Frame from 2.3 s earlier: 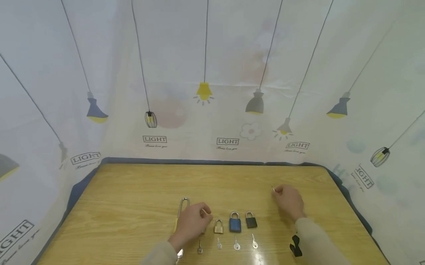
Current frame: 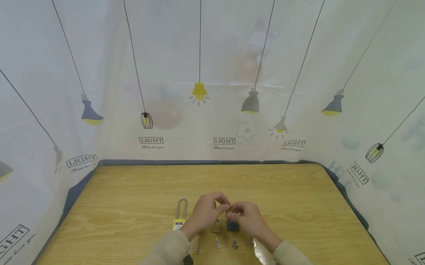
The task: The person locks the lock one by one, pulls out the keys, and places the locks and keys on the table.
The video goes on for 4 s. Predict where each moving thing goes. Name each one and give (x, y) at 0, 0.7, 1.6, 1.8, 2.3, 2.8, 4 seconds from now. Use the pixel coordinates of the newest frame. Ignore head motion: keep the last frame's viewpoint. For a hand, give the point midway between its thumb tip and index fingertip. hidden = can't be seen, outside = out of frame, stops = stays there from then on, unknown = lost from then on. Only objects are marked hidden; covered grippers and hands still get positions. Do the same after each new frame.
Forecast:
left hand: (229, 202) (228, 205) (224, 202) (227, 210) (233, 212) stops

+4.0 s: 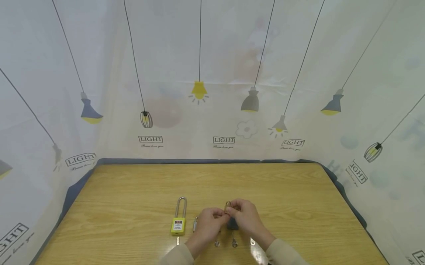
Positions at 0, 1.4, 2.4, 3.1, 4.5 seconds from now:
small brass padlock: (228, 208) (229, 207) (232, 202) (250, 203) (262, 218)
small silver key: hidden hidden (231, 217) (247, 233) hidden
left hand: (230, 212) (229, 211) (231, 215) (247, 222) (261, 234)
right hand: (227, 205) (227, 205) (231, 200) (249, 201) (263, 214)

